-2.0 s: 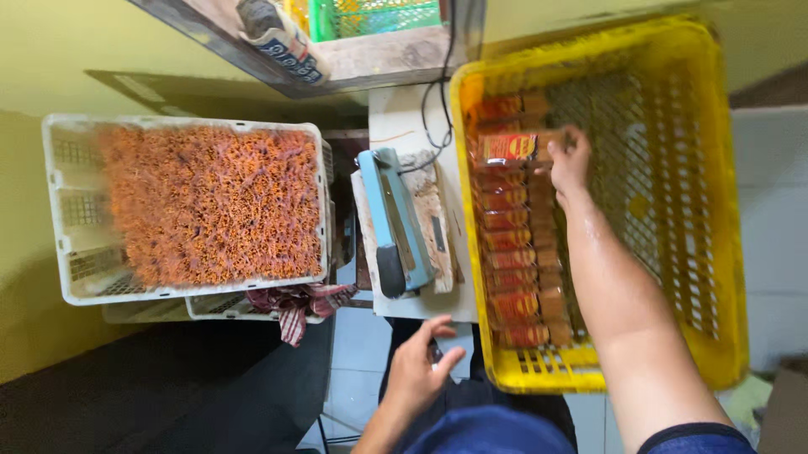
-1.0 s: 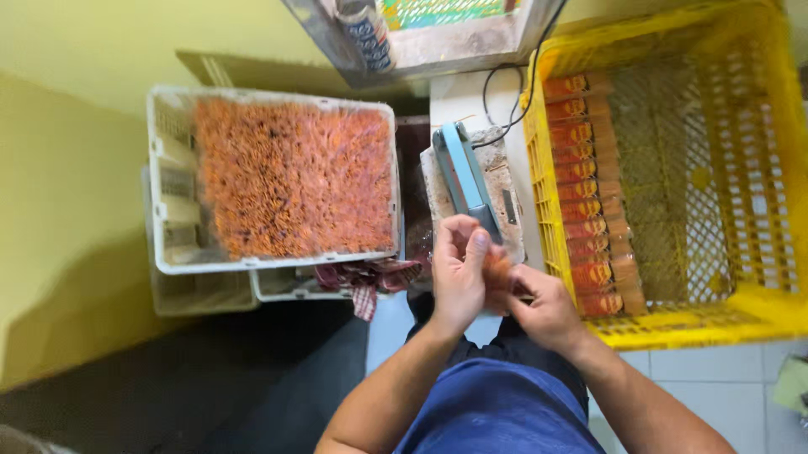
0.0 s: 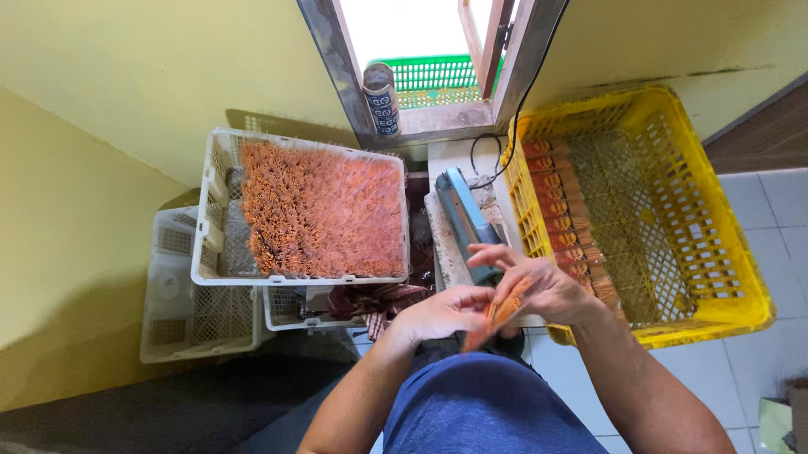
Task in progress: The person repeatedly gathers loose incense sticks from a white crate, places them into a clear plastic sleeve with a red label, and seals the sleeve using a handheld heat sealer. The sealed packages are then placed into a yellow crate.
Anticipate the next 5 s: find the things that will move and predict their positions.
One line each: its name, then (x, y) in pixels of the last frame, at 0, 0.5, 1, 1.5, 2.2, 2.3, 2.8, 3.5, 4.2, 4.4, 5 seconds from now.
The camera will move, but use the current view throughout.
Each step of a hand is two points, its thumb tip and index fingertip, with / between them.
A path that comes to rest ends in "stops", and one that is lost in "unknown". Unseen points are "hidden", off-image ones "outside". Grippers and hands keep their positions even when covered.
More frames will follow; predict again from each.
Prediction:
blue heat sealer: (465, 221) (465, 221) (465, 221) (465, 221) (465, 221) (465, 221) (465, 221) (471, 228) (472, 228) (474, 228) (478, 231)
red-label incense packet: (497, 313) (496, 275) (493, 283) (493, 302) (504, 331) (504, 339) (469, 269) (461, 264) (458, 258) stops
left hand: (489, 317)/(504, 301) (501, 289)/(494, 273) (494, 287)/(494, 272) (496, 302)/(495, 289) (507, 330)/(500, 323) (504, 335)/(497, 325) (461, 266)/(433, 258) (457, 262)/(430, 253) (337, 223)/(334, 218) (247, 177)/(239, 168) (199, 167)/(195, 165)
right hand: (512, 313)/(504, 305) (500, 279)/(497, 266) (518, 255)/(507, 245) (523, 246)/(516, 267) (543, 283)/(545, 300) (541, 292)/(547, 309) (508, 248)/(500, 246) (471, 265)/(497, 223) (480, 258)/(495, 230) stops

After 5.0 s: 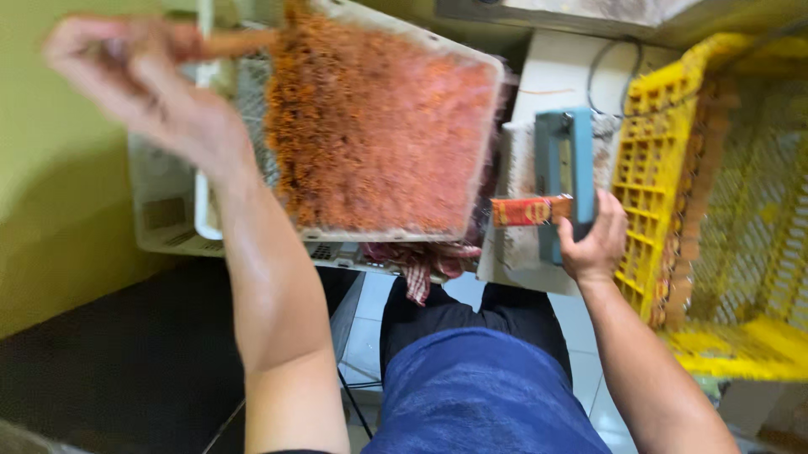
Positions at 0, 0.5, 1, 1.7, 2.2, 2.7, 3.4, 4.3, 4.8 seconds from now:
red-label incense packet: (530, 211) (544, 212) (529, 210) (659, 324) (747, 337) (638, 307) (658, 334) stops
red-label incense packet: (189, 44) (458, 237) (487, 238) hidden hidden hidden (640, 371) (550, 342) (551, 363)
left hand: (150, 27)/(139, 24) (552, 211)/(537, 201) (544, 219)/(529, 209) (670, 339)/(659, 319) (771, 361)/(768, 326) (728, 349)/(720, 319) (780, 381)/(789, 358) (587, 394)/(582, 372) (594, 438)/(592, 407)
right hand: (563, 222)/(602, 190) (561, 228)/(605, 197) (564, 225)/(609, 191) (746, 317)/(715, 271) (752, 335)/(747, 321) (647, 306)/(683, 285) (693, 424)/(673, 400) (626, 374)/(622, 350) (616, 337)/(603, 356)

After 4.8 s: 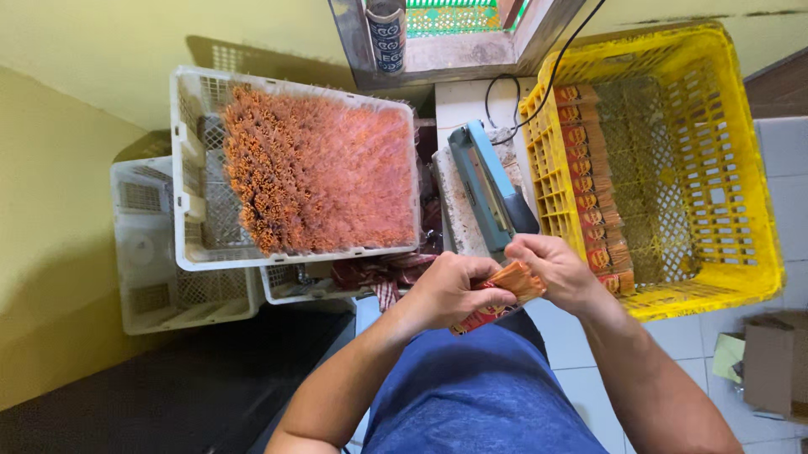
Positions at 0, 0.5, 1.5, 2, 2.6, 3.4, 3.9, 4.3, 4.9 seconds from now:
blue heat sealer: (490, 187) (490, 187) (484, 190) (480, 189) (474, 188) (473, 181) (481, 173) (492, 187) (492, 187)
red-label incense packet: (497, 298) (509, 284) (471, 228) (458, 216) (455, 215) (467, 218) (459, 216) (475, 227) (609, 250)
left hand: (510, 302)/(507, 287) (490, 286)/(478, 274) (458, 222)/(430, 218) (427, 217)/(407, 202) (223, 134)/(224, 127) (467, 213)/(457, 206) (465, 219)/(456, 211) (485, 227)/(485, 223) (628, 255)/(609, 241)
right hand: (520, 243)/(520, 264) (540, 255)/(541, 268) (491, 229)/(514, 188) (489, 225)/(502, 192) (484, 223)/(495, 190) (485, 225)/(496, 193) (486, 217)/(504, 183) (542, 197)/(533, 188) (685, 222)/(699, 205)

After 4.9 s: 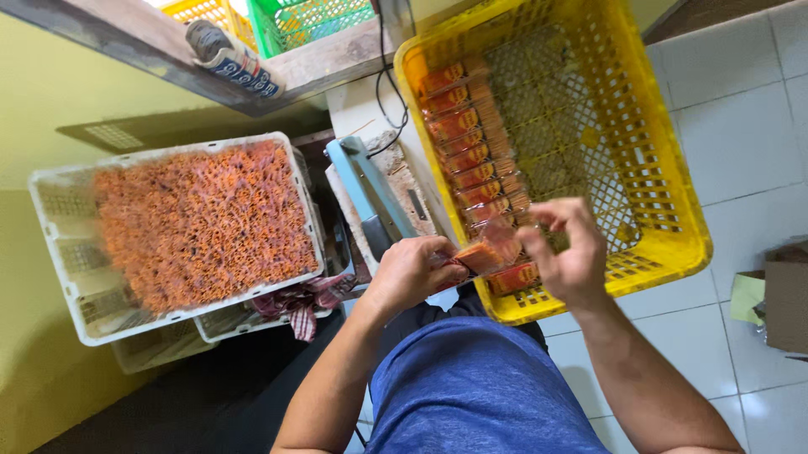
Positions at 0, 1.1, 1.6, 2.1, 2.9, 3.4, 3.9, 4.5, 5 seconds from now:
red-label incense packet: (470, 261) hidden hidden (501, 274) (501, 274) (501, 274) hidden hidden hidden
red-label incense packet: hidden (468, 308) (427, 294) (362, 303) (314, 299) (310, 317) (336, 331) (361, 333) (369, 308)
left hand: (465, 276)/(453, 259) (467, 274)/(461, 263) (426, 297)/(414, 292) (363, 307)/(360, 293) (310, 321)/(310, 305) (307, 317)/(304, 297) (337, 336)/(344, 323) (359, 340)/(364, 324) (376, 321)/(374, 303)
right hand: (513, 236)/(527, 214) (477, 289)/(463, 276) (433, 313)/(425, 292) (370, 311)/(362, 289) (314, 297)/(315, 281) (311, 298)/(313, 282) (365, 255)/(374, 275) (385, 261)/(394, 279) (389, 264)/(394, 267)

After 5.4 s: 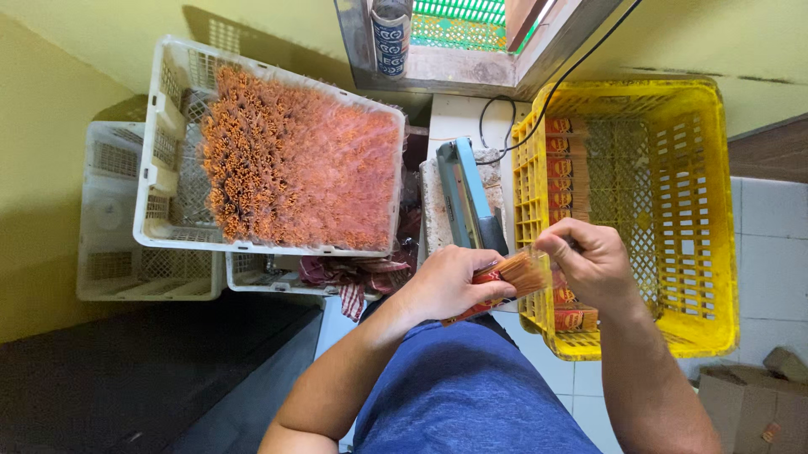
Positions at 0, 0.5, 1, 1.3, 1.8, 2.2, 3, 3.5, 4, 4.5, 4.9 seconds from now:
blue heat sealer: (471, 198) (471, 198) (471, 198) (471, 198) (471, 198) (471, 198) (471, 198) (471, 198) (429, 182) stops
red-label incense packet: (497, 285) (407, 256) (326, 387) outside (421, 403) (409, 346) (420, 235) (423, 224) (416, 216) stops
left hand: (513, 293)/(504, 276) (428, 271)/(420, 256) (338, 369)/(325, 357) outside (411, 382)/(396, 379) (411, 320)/(408, 315) (406, 235)/(392, 222) (405, 220)/(389, 203) (401, 216)/(388, 201) (398, 217)/(386, 202) (358, 188)/(349, 174)
right hand: (542, 240)/(537, 248) (418, 246)/(422, 240) (282, 372)/(292, 356) outside (346, 385)/(354, 378) (388, 277)/(394, 273) (466, 209)/(463, 219) (464, 204)/(462, 201) (428, 216)/(459, 181) (423, 223)/(453, 185) (434, 225)/(452, 193)

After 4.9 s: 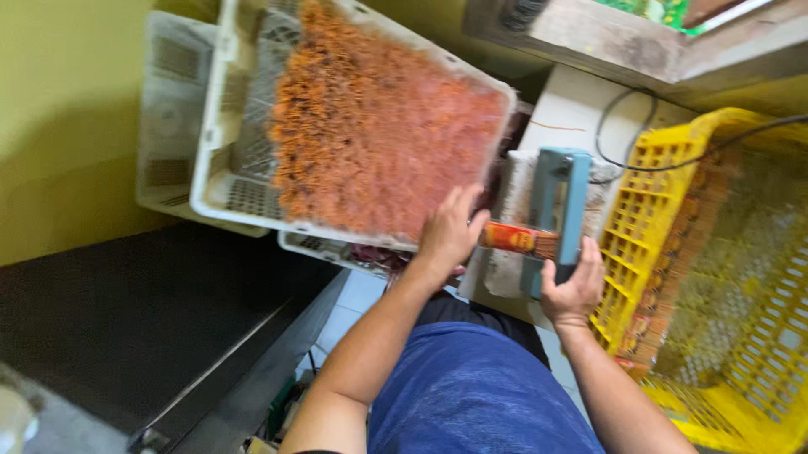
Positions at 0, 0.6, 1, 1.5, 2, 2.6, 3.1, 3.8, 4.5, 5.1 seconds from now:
blue heat sealer: (561, 219) (559, 213) (566, 215) (569, 207) (603, 212) (594, 234) stops
red-label incense packet: (519, 240) (519, 240) (519, 240) (526, 239) (546, 236) (701, 400) (731, 341) (797, 427) hidden hidden
red-label incense packet: hidden hidden (375, 66) (459, 220) (466, 219) hidden hidden (627, 370) (644, 386) (640, 384)
left hand: (483, 209)/(475, 186) (302, 10)/(303, 1) (327, 10)/(355, 30) (521, 238)/(513, 232) (533, 246)/(521, 229) (652, 392)/(640, 363) (724, 393)/(711, 361) (688, 333)/(677, 342) (653, 406)/(642, 379) (629, 402)/(618, 384)
right hand: (549, 263)/(590, 237) (554, 256)/(587, 232) (551, 255)/(589, 230) (549, 263)/(584, 241) (580, 263)/(625, 241) (744, 379)/(742, 342) (760, 350)/(762, 342) (621, 389)/(633, 363) (667, 405)/(656, 370) (637, 394)/(630, 367)

